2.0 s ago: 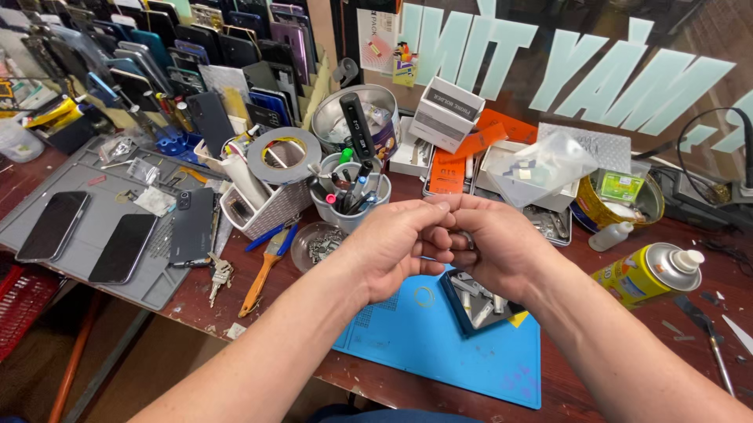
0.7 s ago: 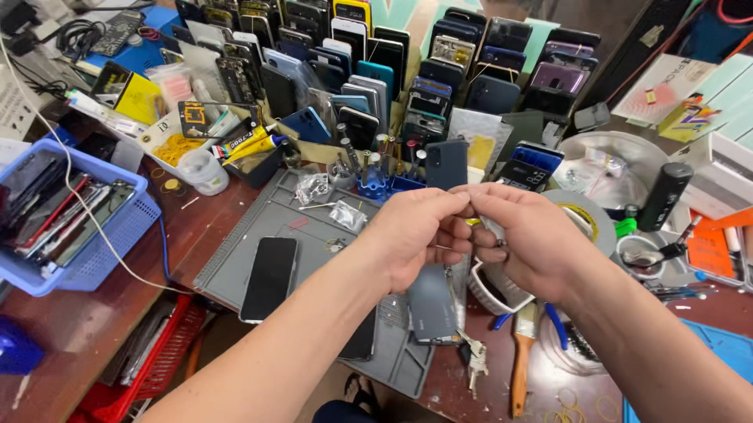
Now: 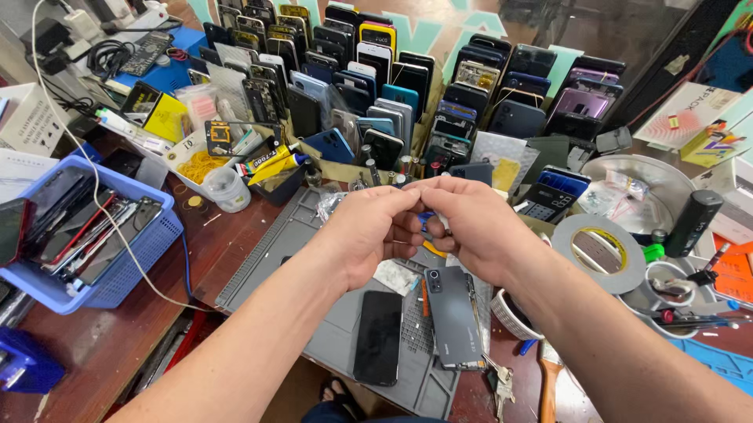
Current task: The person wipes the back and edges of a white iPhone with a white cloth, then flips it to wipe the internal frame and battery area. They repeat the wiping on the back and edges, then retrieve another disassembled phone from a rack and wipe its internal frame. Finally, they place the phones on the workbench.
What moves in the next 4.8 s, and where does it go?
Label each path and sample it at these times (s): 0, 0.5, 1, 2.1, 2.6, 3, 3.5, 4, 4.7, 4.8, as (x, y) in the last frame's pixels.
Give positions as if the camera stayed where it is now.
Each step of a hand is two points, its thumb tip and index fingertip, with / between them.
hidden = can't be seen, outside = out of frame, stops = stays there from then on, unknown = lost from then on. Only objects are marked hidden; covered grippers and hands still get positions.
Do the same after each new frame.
small crumpled white cloth: (442, 224) (363, 177) (288, 146) (284, 123) (285, 127) (285, 130) (285, 134) stops
phone in bubble wrap sleeve: (231, 92) (231, 92) (203, 77) hidden hidden hidden (176, 48) stops
left hand: (413, 191)/(416, 208) (350, 148)/(349, 164) (228, 81)/(225, 69) (253, 104)/(227, 89) (251, 95)/(223, 85) (250, 97)/(222, 88) (226, 61)/(215, 36) (216, 70)/(216, 62) (257, 56)/(235, 40) (259, 62)/(237, 44)
right hand: (421, 191)/(411, 195) (352, 149)/(339, 154) (273, 122)/(271, 124) (270, 106)/(269, 109) (271, 107)/(270, 110) (270, 112)/(270, 117) (271, 115)/(270, 120) (269, 117)/(267, 123) (274, 117)/(271, 121) (276, 117)/(273, 121)

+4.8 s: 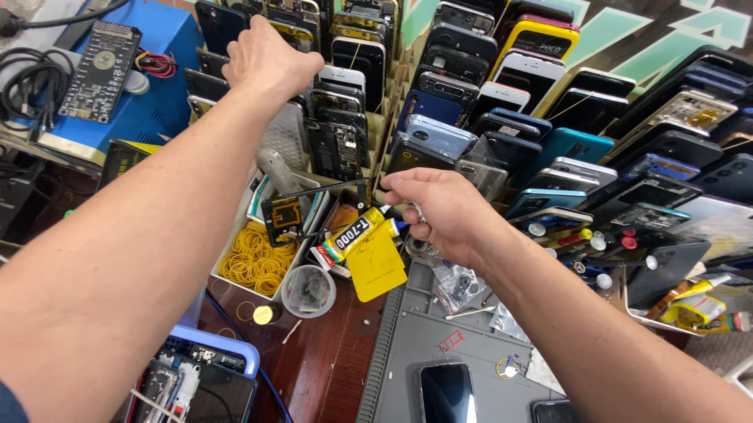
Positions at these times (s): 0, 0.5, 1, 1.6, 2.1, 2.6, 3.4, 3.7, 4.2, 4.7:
white iPhone housing with yellow tape: (289, 54) (289, 46) (350, 64) hidden hidden hidden (535, 235) (519, 222) (503, 245) (480, 261)
small crumpled white cloth: (418, 214) (422, 216) (453, 233) (540, 279) (546, 284) (530, 290) hidden hidden hidden (564, 246)
left hand: (311, 65)/(265, 34) (294, 51)/(245, 11) outside (432, 73)/outside (499, 181)/(496, 32) (463, 301)/(526, 96) (401, 59)/(407, 100) (363, 53)/(380, 117) (379, 152)/(444, 174) (386, 162)/(436, 170)
right hand: (395, 184)/(383, 185) (401, 190)/(389, 188) (506, 118)/(477, 127) (449, 311)/(472, 205) (459, 312)/(473, 203) (450, 318)/(516, 198) (522, 230)/(456, 235) (540, 232)/(482, 201) (550, 224)/(505, 191) (522, 230)/(487, 189)

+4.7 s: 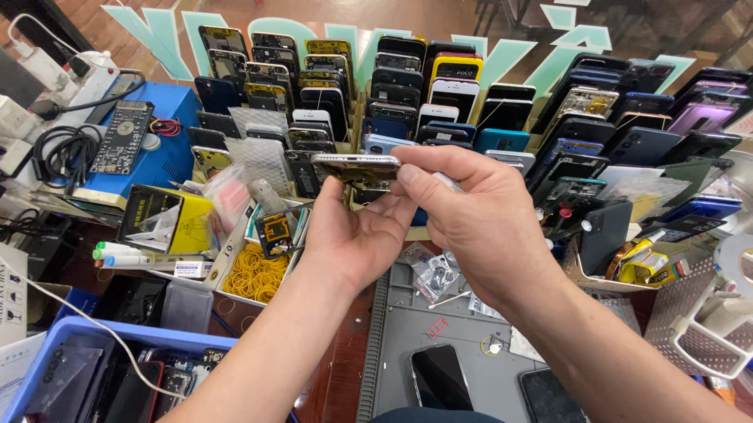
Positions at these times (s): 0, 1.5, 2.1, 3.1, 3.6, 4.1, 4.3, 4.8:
white iPhone housing with yellow tape: (356, 170) (384, 130) (344, 129) (374, 136) (450, 147) (450, 151) (451, 154) (453, 169)
small crumpled white cloth: (446, 182) hidden (456, 211) (447, 217) (469, 248) (474, 251) (476, 253) (465, 262)
left hand: (344, 162)/(378, 162) (416, 142)/(372, 85) (266, 93)/(355, 50) (339, 95)/(385, 100) (405, 135)/(405, 116) (407, 138)/(410, 119) (415, 134)/(413, 117) (442, 146)/(439, 127)
right hand: (411, 172)/(394, 155) (423, 209)/(434, 200) (377, 241)/(425, 153) (390, 213)/(409, 173) (521, 180)/(423, 215) (520, 188)/(434, 210) (515, 188)/(435, 218) (476, 208)/(439, 222)

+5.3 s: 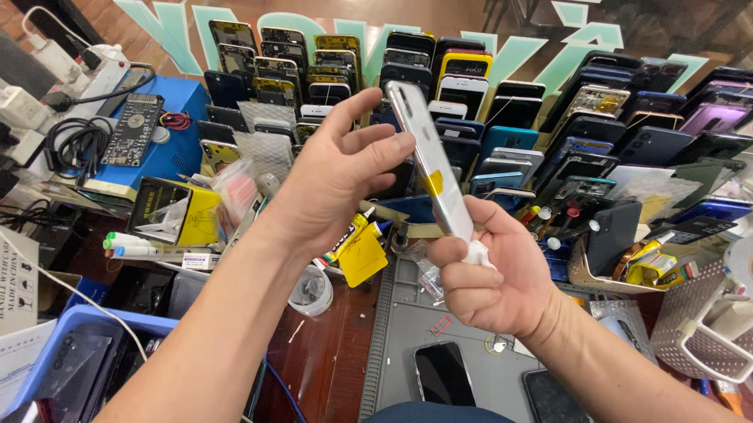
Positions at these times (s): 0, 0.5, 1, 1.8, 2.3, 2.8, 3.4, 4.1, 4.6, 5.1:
white iPhone housing with yellow tape: (428, 162) (393, 151) (397, 178) (404, 150) (407, 149) (411, 147) (411, 149) (408, 153) (406, 155) (370, 145)
small crumpled white cloth: (476, 255) (449, 243) (436, 256) (469, 230) (470, 229) (473, 227) (469, 233) (465, 236) (462, 236) (439, 229)
left hand: (398, 142)/(381, 98) (361, 113)/(367, 117) (365, 93)/(382, 107) (365, 124)/(382, 97) (365, 121)/(386, 105) (364, 120)/(381, 120) (366, 122)/(379, 120) (366, 128)/(380, 126) (361, 131)/(373, 128) (387, 134)/(387, 138)
right hand: (468, 197)/(444, 207) (442, 204)/(402, 208) (447, 183)/(382, 208) (461, 182)/(432, 190) (461, 183)/(434, 190) (466, 181)/(440, 193) (461, 191)/(443, 203) (455, 194)/(439, 206) (453, 194)/(437, 207) (398, 224)/(394, 207)

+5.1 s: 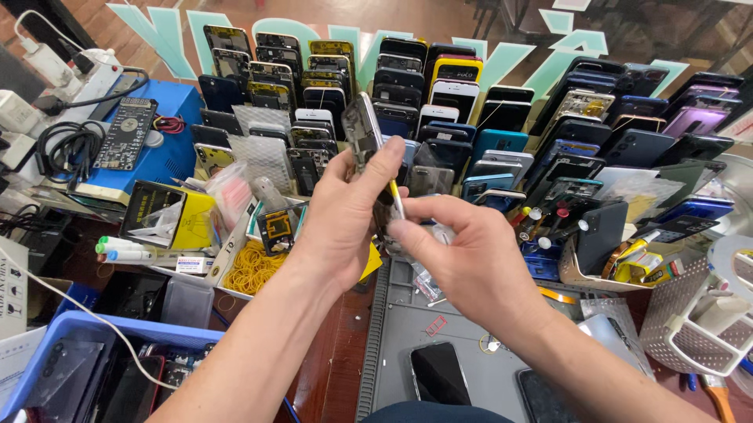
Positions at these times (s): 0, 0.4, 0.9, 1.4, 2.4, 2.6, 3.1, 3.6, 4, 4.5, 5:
white iPhone housing with yellow tape: (374, 153) (362, 168) (400, 185) (436, 172) (605, 250) (734, 281) outside outside outside outside outside
phone with black screen and exposed copper coil: (214, 161) (214, 161) (214, 161) (214, 150) (460, 173) (634, 247) outside outside outside outside outside
small crumpled white cloth: (439, 234) hidden hidden hidden hidden hidden hidden hidden hidden hidden outside
left hand: (391, 142)/(390, 147) (303, 131)/(391, 134) (342, 158)/(369, 165) (234, 167)/(188, 151) (422, 115)/(451, 126) (586, 163)/(662, 196) outside outside outside outside outside
right hand: (400, 228)/(396, 212) (433, 202)/(430, 182) (366, 236)/(375, 221) (409, 193)/(402, 220) (602, 274)/(560, 285) (739, 313)/(668, 312) outside outside outside outside outside

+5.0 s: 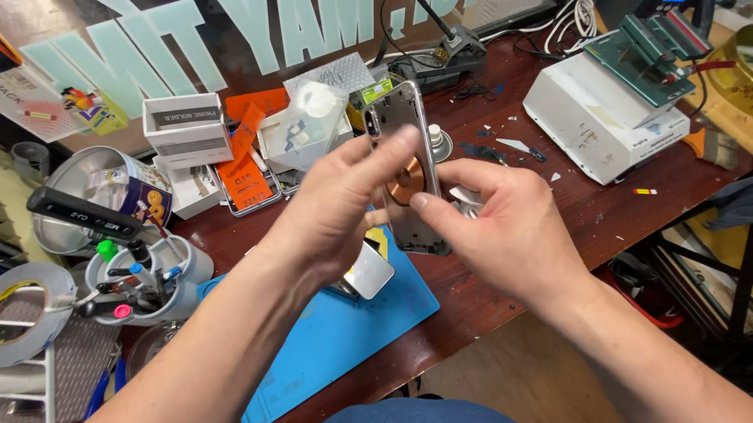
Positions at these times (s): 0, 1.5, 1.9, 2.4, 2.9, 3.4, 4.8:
phone with black screen and exposed copper coil: (406, 168) (576, 99) (573, 50) (575, 77) (560, 60) (562, 74) (538, 86)
small crumpled white cloth: (465, 202) (637, 22) (664, 20) hidden hidden hidden hidden
left hand: (398, 132)/(414, 145) (596, 72)/(569, 62) (602, 63)/(532, 2) (558, 67)/(544, 26) (561, 42)/(530, 5) (609, 53)/(533, 22) (518, 86)/(505, 58)
right hand: (418, 199)/(413, 181) (599, 25)/(585, 40) (617, 30)/(602, 21) (604, 6)/(588, 27) (573, 48)/(555, 66) (552, 81)/(533, 101) (569, 59)/(539, 73)

